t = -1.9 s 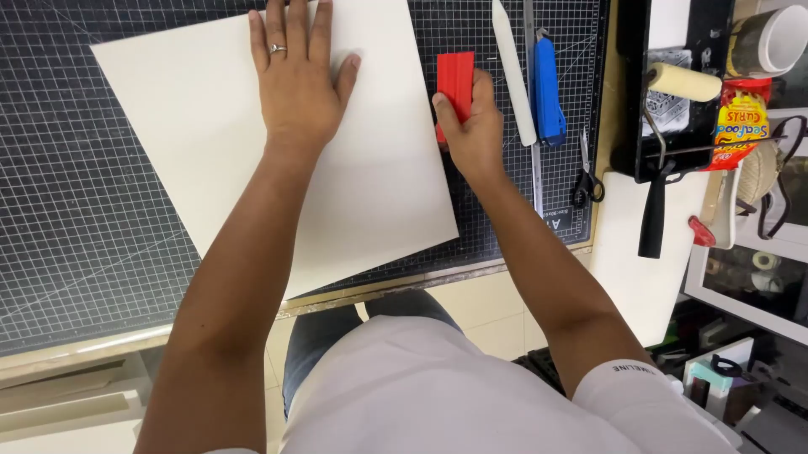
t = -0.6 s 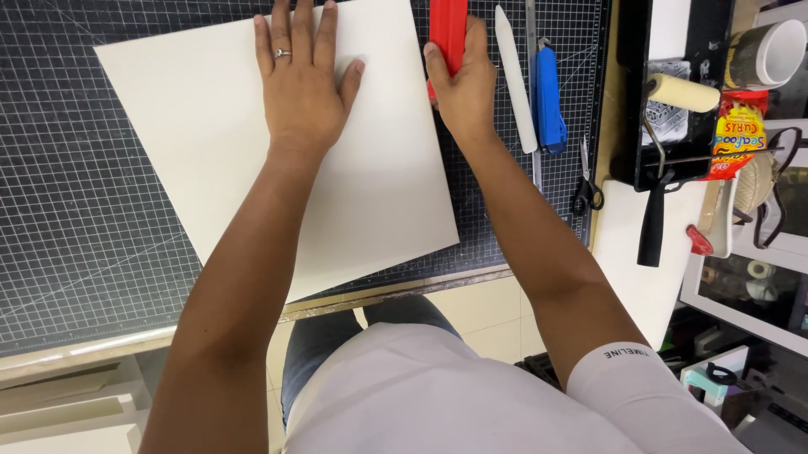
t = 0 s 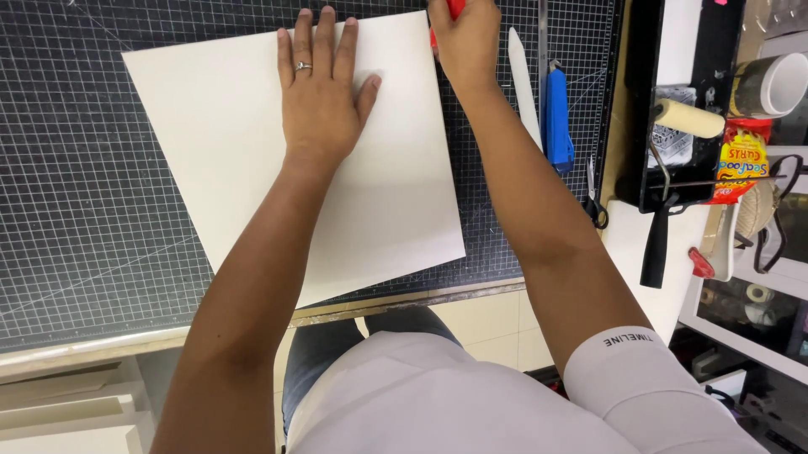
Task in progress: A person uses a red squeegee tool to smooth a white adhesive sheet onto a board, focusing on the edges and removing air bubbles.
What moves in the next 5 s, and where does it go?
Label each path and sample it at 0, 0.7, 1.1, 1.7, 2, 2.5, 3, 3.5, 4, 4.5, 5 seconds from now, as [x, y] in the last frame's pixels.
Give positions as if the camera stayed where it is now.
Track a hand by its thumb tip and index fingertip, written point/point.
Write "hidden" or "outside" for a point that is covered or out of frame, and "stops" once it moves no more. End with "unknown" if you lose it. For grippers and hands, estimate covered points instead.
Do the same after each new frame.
red plastic squeegee: [443, 13] [458, 13] [468, 13] outside outside [436, 2] outside outside [446, 5] [462, 153] [464, 213]
left hand: [378, 71]/[351, 19] [380, 69]/[352, 18] [379, 70]/[351, 18] [378, 70]/[351, 18] [378, 71]/[351, 19] [379, 71]/[349, 19] [379, 70]/[352, 18] [379, 70]/[351, 18] [380, 68]/[351, 18] [380, 68]/[349, 15] [403, 124]/[392, 76]
right hand: outside/[450, 22] outside/[469, 3] [466, 13]/outside outside/[440, 1] outside outside/[446, 7] outside outside [452, 6]/[460, 9] [468, 160]/[459, 140] [475, 214]/[467, 205]

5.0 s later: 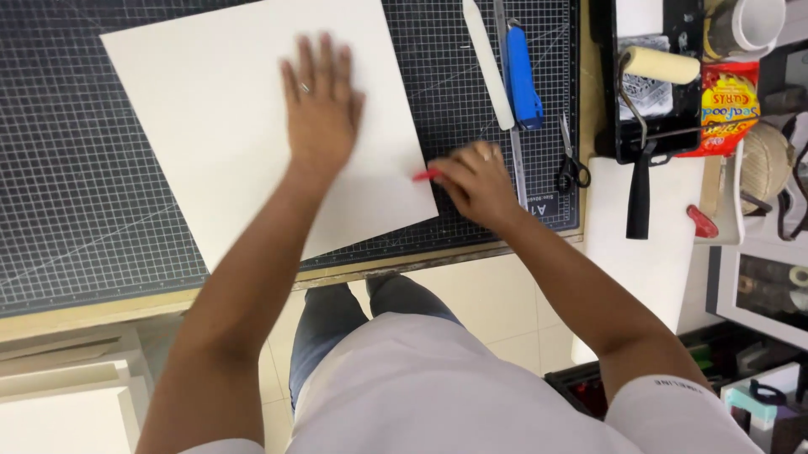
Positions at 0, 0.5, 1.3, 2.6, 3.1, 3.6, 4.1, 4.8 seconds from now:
red plastic squeegee: [428, 174] [433, 152] [442, 115] [419, 61] [429, 108] [440, 153] [457, 177] [441, 161]
white square board: [278, 116] [285, 127] [278, 133] stops
left hand: [361, 92]/[346, 46] [407, 233]/[404, 192] [414, 231]/[416, 189] stops

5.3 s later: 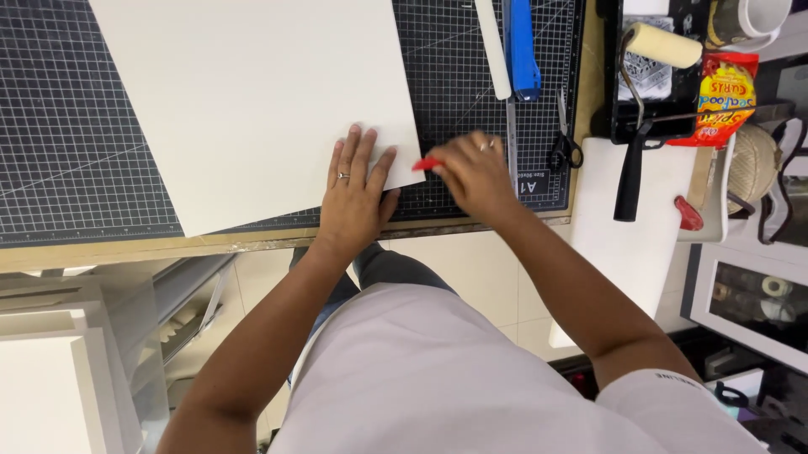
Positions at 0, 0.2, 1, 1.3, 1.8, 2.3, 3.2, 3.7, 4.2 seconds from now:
red plastic squeegee: [428, 164] [411, 100] [430, 172] outside outside [462, 57] outside outside outside
white square board: [263, 81] [263, 81] [263, 81] [263, 64] [269, 82] [272, 72] [260, 57] stops
left hand: [397, 188]/[393, 148] [397, 189]/[395, 149] [397, 188]/[392, 147] [396, 189]/[390, 152] [280, 238]/[252, 225] [199, 67]/[152, 19] outside stops
right hand: [433, 160]/[430, 149] [417, 108]/[416, 95] [433, 172]/[429, 160] [401, 5]/outside outside [453, 67]/[455, 50] outside outside outside

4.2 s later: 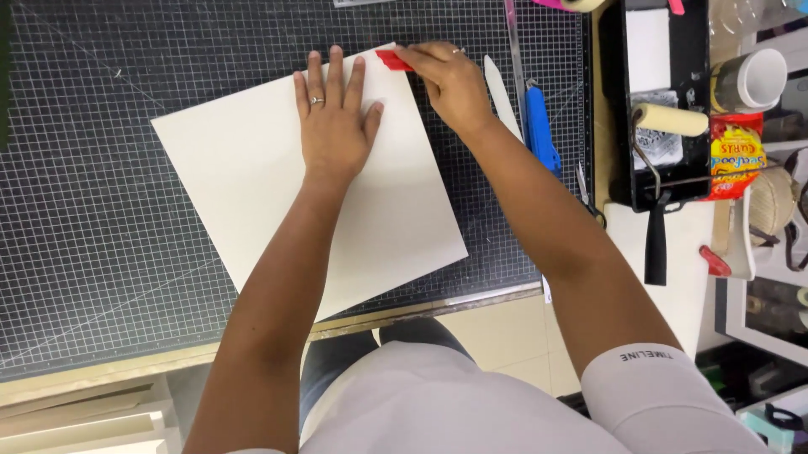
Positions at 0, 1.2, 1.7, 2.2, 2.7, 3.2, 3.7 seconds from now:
red plastic squeegee: [395, 59] [479, 218] [471, 210] [436, 94] [429, 56] [435, 93] [418, 49]
right hand: [424, 69]/[397, 50] [468, 223]/[480, 207] [461, 216]/[476, 198] [423, 98]/[445, 79] [414, 58]/[430, 42] [421, 98]/[436, 87] [404, 47]/[424, 16]

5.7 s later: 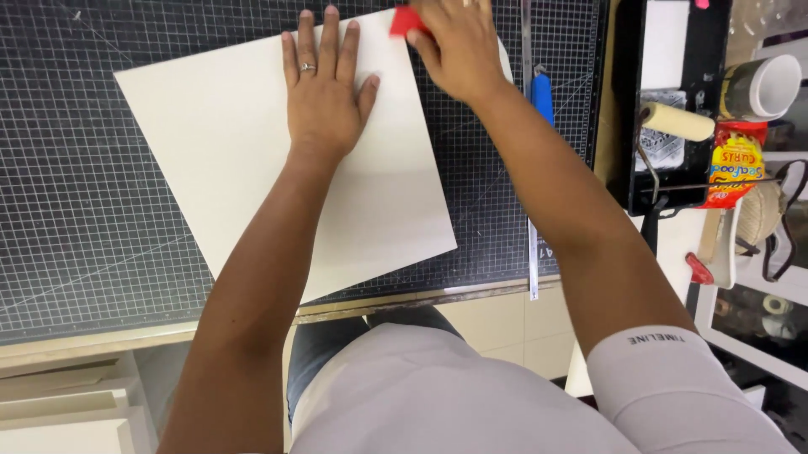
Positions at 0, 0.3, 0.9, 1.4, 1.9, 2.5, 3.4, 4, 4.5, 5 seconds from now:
red plastic squeegee: [408, 21] [399, 10] [421, 70] [428, 106] [434, 136] [449, 190] [459, 232] [461, 240] [429, 124] [396, 16]
white square board: [295, 151] [295, 151] [295, 151] [295, 151] [295, 151] [295, 151] [295, 151] [295, 151] [298, 155] [307, 164]
left hand: [378, 75]/[354, 23] [379, 74]/[355, 23] [380, 74]/[355, 22] [380, 75]/[356, 23] [393, 124]/[373, 75] [408, 175]/[391, 129] [410, 182]/[393, 135] [409, 181]/[395, 135] [413, 187]/[399, 140] [338, 292]/[327, 239]
right hand: [410, 29]/[416, 22] [406, 12]/[412, 8] [426, 79]/[427, 62] [430, 109]/[433, 95] [438, 135]/[440, 121] [453, 189]/[451, 177] [462, 231]/[463, 219] [466, 241]/[466, 232] [436, 128]/[435, 119] outside

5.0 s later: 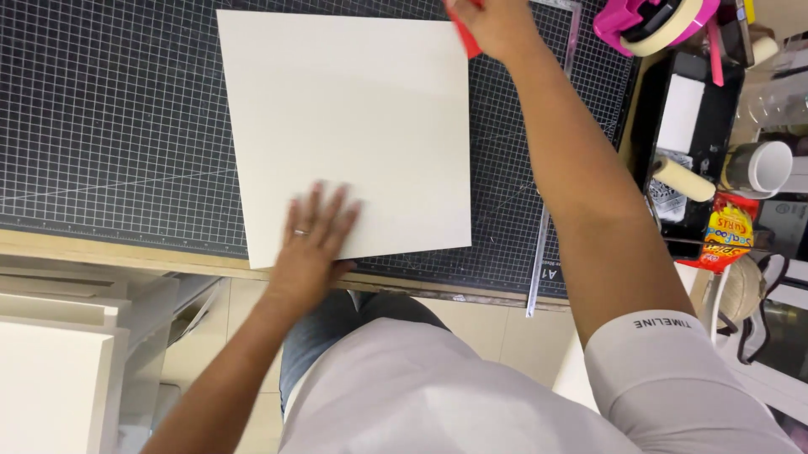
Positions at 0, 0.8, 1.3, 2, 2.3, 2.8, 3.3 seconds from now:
red plastic squeegee: [465, 28] [433, 45] [412, 56] [482, 224] [452, 223] [419, 70] [423, 30]
white square board: [351, 139] [313, 135] [311, 128] stops
left hand: [349, 264]/[357, 205] [367, 74]/[360, 28] [386, 68]/[372, 22] stops
right hand: [452, 0]/outside [443, 56]/[436, 34] [440, 66]/[414, 42] [485, 233]/[482, 208] [472, 216]/[458, 213] [430, 71]/[425, 66] [431, 43]/[426, 23]

